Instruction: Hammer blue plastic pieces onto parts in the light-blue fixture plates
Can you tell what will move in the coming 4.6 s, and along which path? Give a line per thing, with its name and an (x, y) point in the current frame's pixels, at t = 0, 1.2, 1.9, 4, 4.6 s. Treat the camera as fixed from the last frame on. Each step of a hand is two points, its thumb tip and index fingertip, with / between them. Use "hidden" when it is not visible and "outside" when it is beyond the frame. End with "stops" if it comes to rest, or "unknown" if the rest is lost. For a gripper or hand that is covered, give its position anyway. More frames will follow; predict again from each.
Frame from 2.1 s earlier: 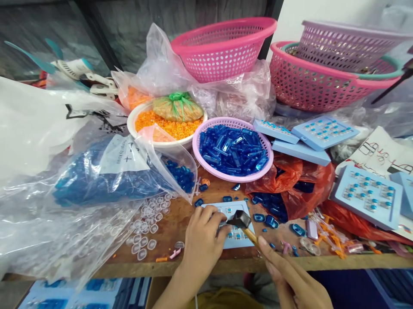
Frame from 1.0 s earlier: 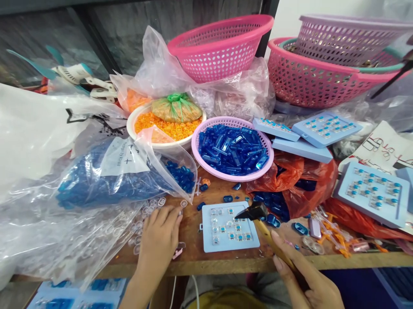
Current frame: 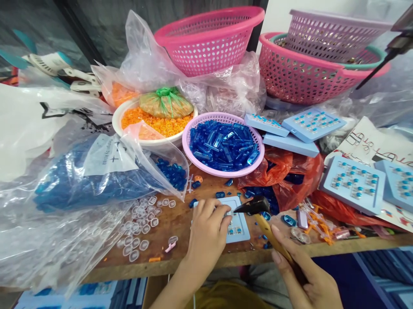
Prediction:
small hammer with wooden handle: (265, 225) (252, 220) (253, 219) (249, 234) (251, 228)
left hand: (226, 215)/(231, 212) (174, 207)/(181, 205) (178, 211)/(181, 208) (226, 219)/(230, 221) (158, 226)/(161, 220)
right hand: (276, 255)/(270, 232) (269, 248)/(259, 227) (268, 246)/(258, 225) (274, 267)/(260, 242) (271, 260)/(261, 235)

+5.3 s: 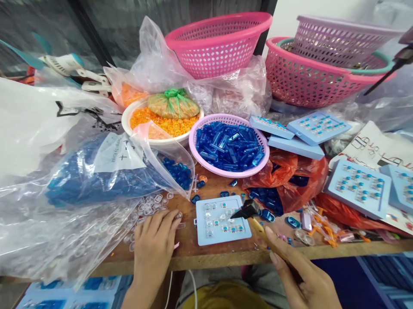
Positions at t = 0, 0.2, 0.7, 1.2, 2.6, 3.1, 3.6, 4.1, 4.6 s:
small hammer with wooden handle: (258, 227) (263, 229) (268, 238) (261, 240) hidden (267, 232) (275, 231) (270, 229) (266, 228)
left hand: (178, 221)/(180, 213) (225, 231)/(228, 223) (235, 228)/(236, 223) (234, 225)/(237, 224) (235, 220)/(241, 219) (235, 221)/(240, 220) (219, 188)/(229, 189) (174, 211)/(176, 213) (174, 214)/(181, 211)
right hand: (275, 255)/(265, 232) (280, 259)/(271, 236) (286, 272)/(276, 248) (286, 276)/(276, 249) unknown

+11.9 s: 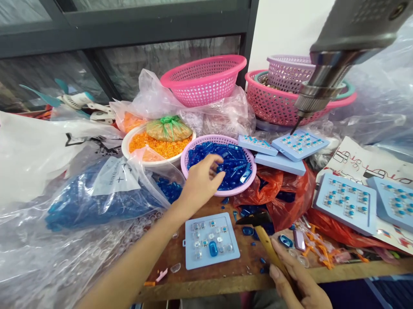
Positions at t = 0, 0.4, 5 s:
long blue plastic piece: (219, 167) (205, 239) (226, 234)
left hand: (219, 176)/(220, 167) (206, 252)/(211, 254) (218, 244)/(228, 222)

